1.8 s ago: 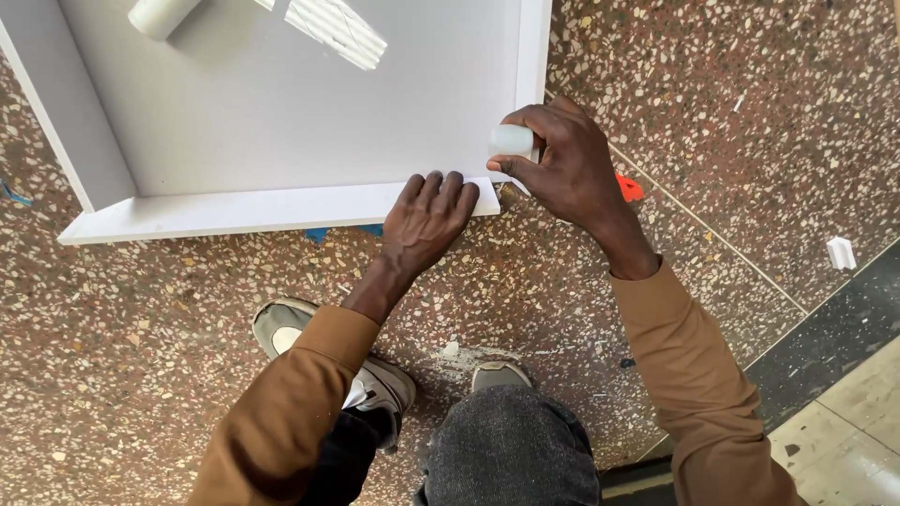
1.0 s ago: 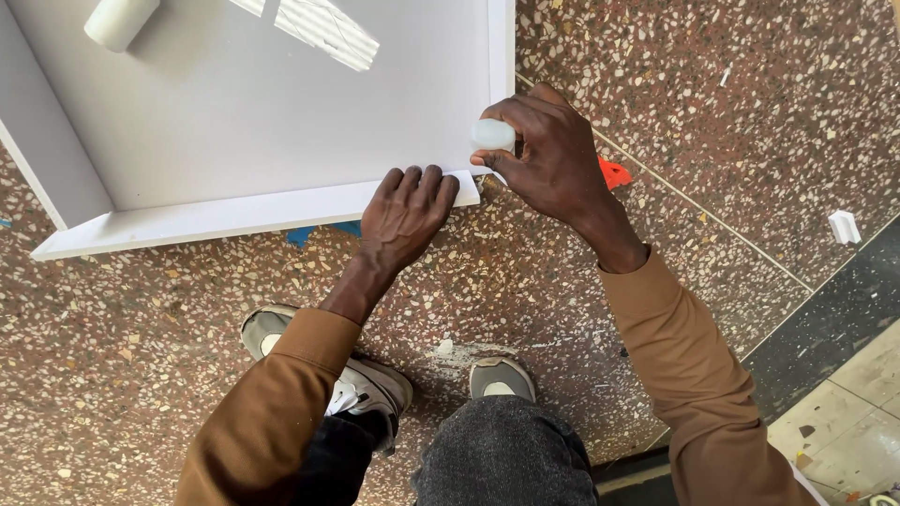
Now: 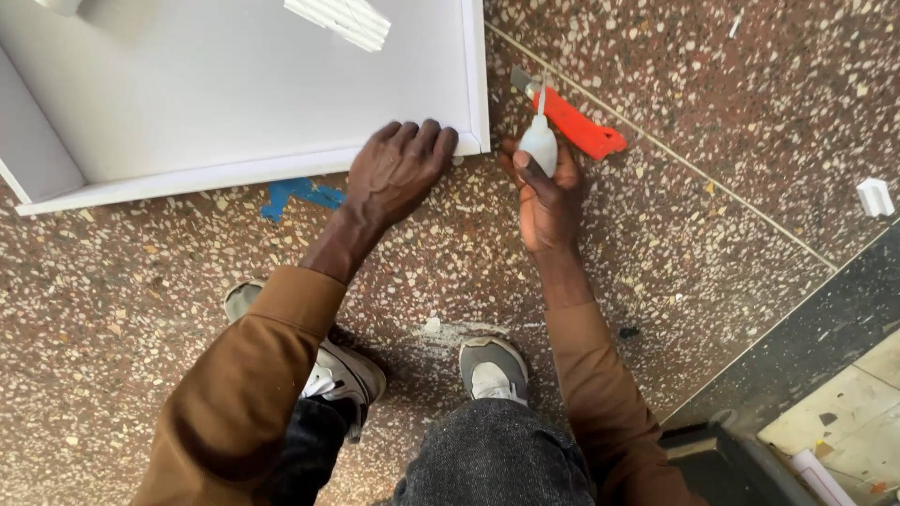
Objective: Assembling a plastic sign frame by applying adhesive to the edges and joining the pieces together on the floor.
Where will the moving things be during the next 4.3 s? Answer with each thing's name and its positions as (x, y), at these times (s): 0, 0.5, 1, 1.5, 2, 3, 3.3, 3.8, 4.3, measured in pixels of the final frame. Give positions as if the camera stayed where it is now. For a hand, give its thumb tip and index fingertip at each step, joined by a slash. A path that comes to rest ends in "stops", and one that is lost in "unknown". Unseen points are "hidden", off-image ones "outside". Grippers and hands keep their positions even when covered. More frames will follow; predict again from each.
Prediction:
translucent glue bottle with nozzle: (539, 143) (505, 158) (502, 163) (506, 158) (513, 150) (518, 144) (522, 143) (579, 138) (591, 135)
long white plastic strip: (253, 171) (265, 170) (262, 172) (266, 171) (262, 169) (259, 168) (257, 168) (255, 164) (241, 147)
left hand: (436, 151)/(433, 150) (436, 143)/(435, 136) (440, 140)/(434, 138) (443, 144)/(439, 146) (446, 138)/(443, 147) (450, 145)/(447, 148) (450, 147)/(448, 147) (447, 147)/(447, 142) (473, 138)/(470, 114)
right hand: (520, 154)/(537, 134) (499, 163)/(513, 134) (497, 169)/(506, 144) (487, 163)/(509, 147) (481, 154)/(508, 132) (484, 156)/(507, 131) (500, 156)/(523, 90) (588, 136)/(586, 120) (618, 123)/(599, 113)

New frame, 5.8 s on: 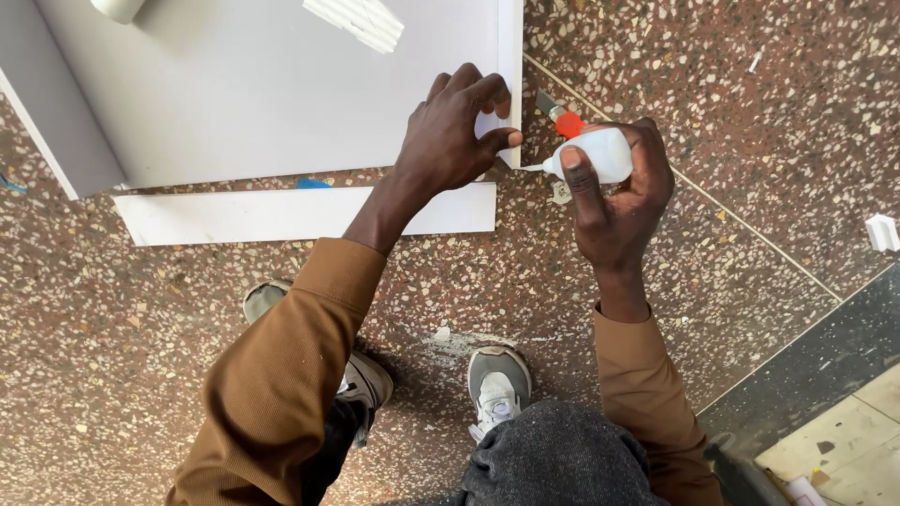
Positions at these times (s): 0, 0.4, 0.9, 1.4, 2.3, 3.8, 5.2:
translucent glue bottle with nozzle: (592, 156) (577, 157) (557, 151) (573, 118) (651, 122) stops
long white plastic strip: (307, 215) (307, 215) (307, 215) (314, 216) (286, 181) stops
left hand: (531, 140)/(498, 118) (535, 139)/(500, 117) (488, 165)/(475, 150) (453, 228)/(458, 190) (414, 154)/(442, 147) (443, 145)/(437, 149) (440, 147)/(436, 154)
right hand: (570, 151)/(585, 143) (550, 152)/(571, 139) (520, 149)/(546, 131) (541, 120)/(564, 110) (632, 134)/(667, 115) (628, 128)/(667, 110) (502, 162)/(508, 153)

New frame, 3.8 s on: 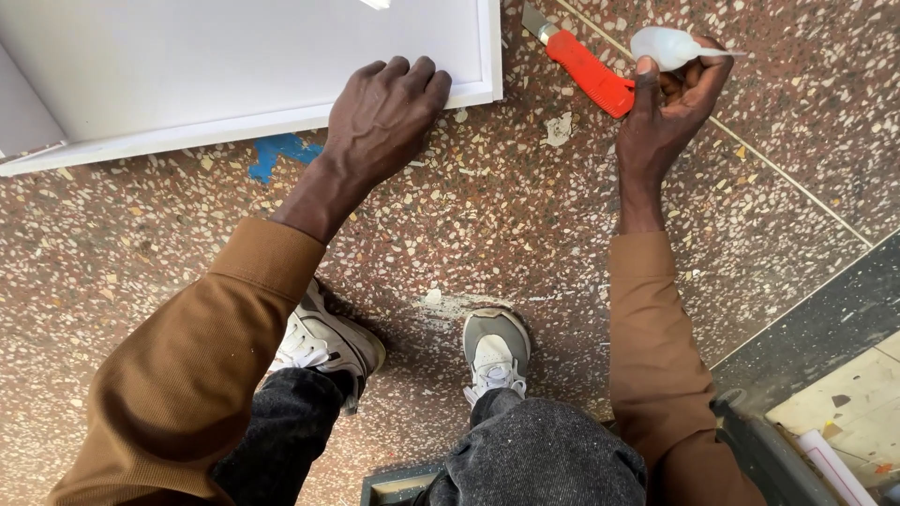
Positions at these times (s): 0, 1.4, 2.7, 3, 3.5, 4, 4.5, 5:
translucent glue bottle with nozzle: (667, 48) (647, 48) stops
left hand: (427, 91)/(421, 95) (424, 94)/(419, 101) (424, 95)/(421, 98) (422, 97)/(421, 99) (425, 98)/(424, 102) (417, 103)/(423, 103) stops
right hand: (644, 62)/(692, 36) (495, 109)/(501, 98) (505, 104)/(503, 117) (504, 110)/(500, 119) (503, 94)/(508, 121) (500, 101)/(502, 114) (487, 110)/(508, 116) (493, 107)/(489, 110)

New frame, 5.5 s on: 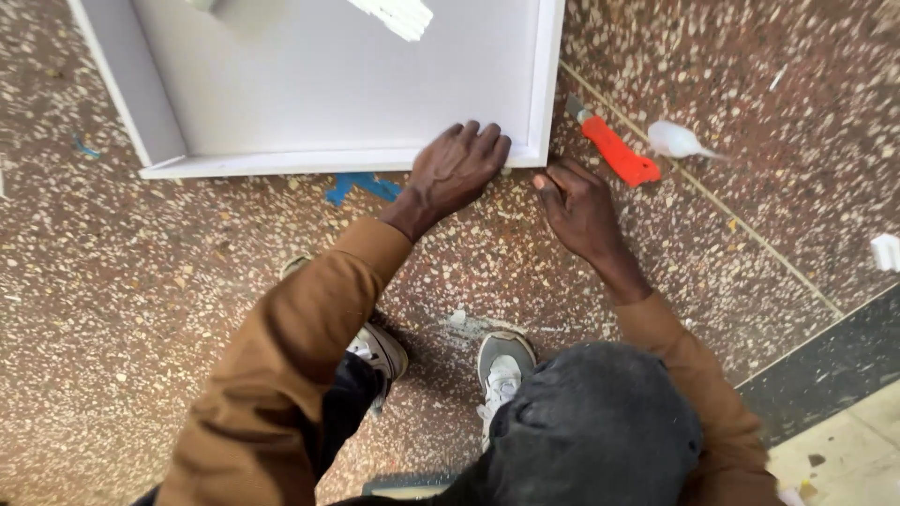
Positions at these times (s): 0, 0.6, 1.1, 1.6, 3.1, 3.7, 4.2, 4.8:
translucent glue bottle with nozzle: (675, 139) (675, 139) (675, 139) (675, 139) (675, 139) (675, 139) (675, 139) (539, 216)
long white plastic strip: (340, 163) (353, 136) (329, 128) (324, 145) (304, 133) (298, 132) (296, 162) (305, 166)
white spray bottle: (202, 4) (202, 4) outside (496, 26) (525, 55) (549, 44) stops
left hand: (481, 153)/(487, 151) (470, 153)/(470, 148) (465, 133)/(472, 122) (466, 152)/(461, 132) (458, 130)/(455, 118) (453, 114)/(455, 113) (456, 155)/(456, 148) (453, 164)/(459, 160)
right hand: (540, 180)/(537, 188) (244, 31)/outside (362, 40)/(337, 35) (483, 49)/outside (504, 39)/(528, 41) (580, 11)/outside (642, 157)/(708, 121) (516, 219)/(517, 173)

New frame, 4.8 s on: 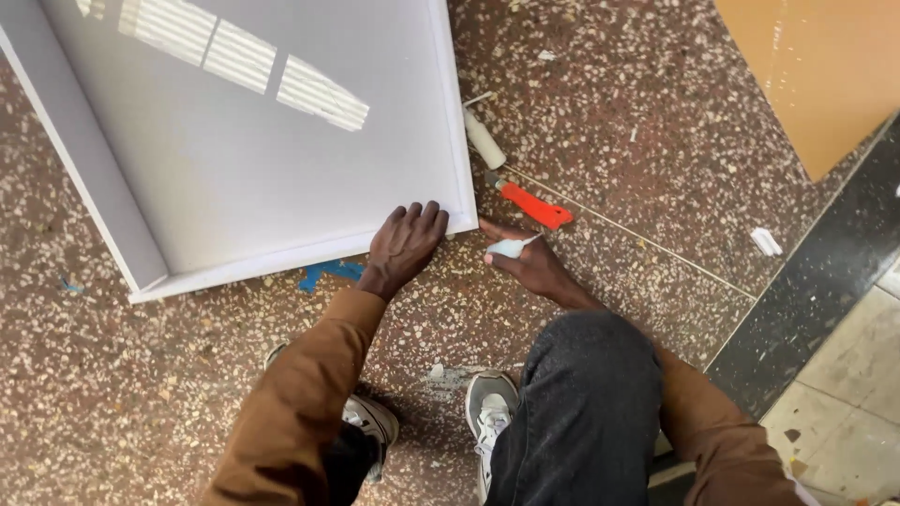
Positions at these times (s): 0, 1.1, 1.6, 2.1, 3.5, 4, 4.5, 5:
translucent glue bottle with nozzle: (508, 249) (528, 180) (502, 145) (432, 143) (415, 148) (420, 156) (379, 159) (351, 168)
long white plastic strip: (304, 256) (325, 246) (315, 254) (328, 253) (328, 261) (330, 262) (339, 258) (344, 260)
left hand: (428, 229)/(432, 225) (417, 226)/(423, 217) (399, 243)/(405, 229) (401, 240)/(401, 233) (400, 239)/(402, 235) (396, 242)/(397, 238) (356, 248)/(354, 247) (362, 252)/(359, 251)
right hand: (490, 260)/(482, 224) (513, 199)/(521, 151) (497, 158)/(504, 149) (430, 165)/(432, 140) (410, 165)/(407, 145) (417, 172)/(413, 149) (375, 177)/(371, 158) (347, 185)/(347, 167)

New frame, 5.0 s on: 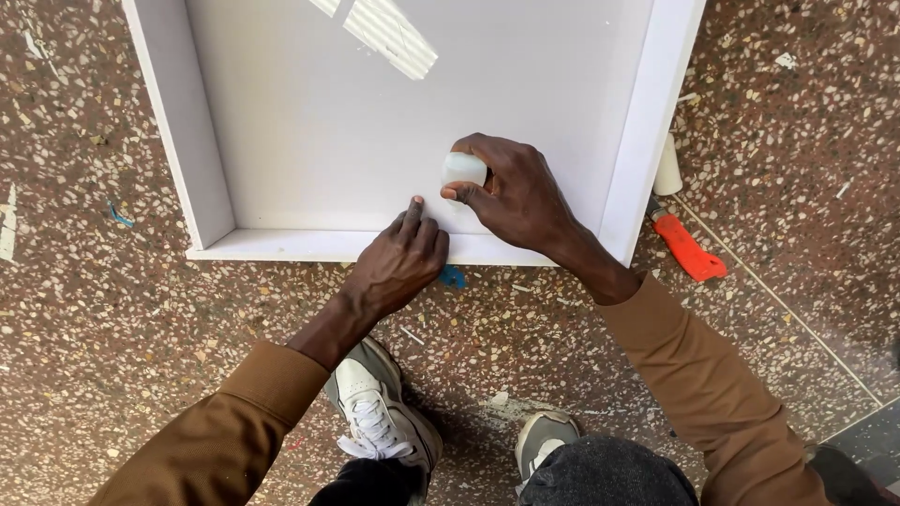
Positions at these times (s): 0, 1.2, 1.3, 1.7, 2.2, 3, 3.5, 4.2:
translucent glue bottle with nozzle: (464, 171) (678, 213) (680, 214) (699, 198) stops
long white plastic strip: (401, 247) (395, 227) (399, 230) (396, 229) (391, 229) (400, 242) stops
left hand: (424, 242)/(421, 240) (433, 224)/(432, 224) (435, 222)/(430, 224) (432, 222)/(424, 225) (427, 222)/(424, 226) (434, 235)/(422, 242) stops
right hand: (447, 189)/(452, 159) (657, 224)/(674, 206) (659, 221)/(675, 207) (685, 205)/(705, 187) (556, 296)/(557, 299) (454, 283)/(454, 266) (496, 275)/(496, 266) (562, 289)/(562, 267)

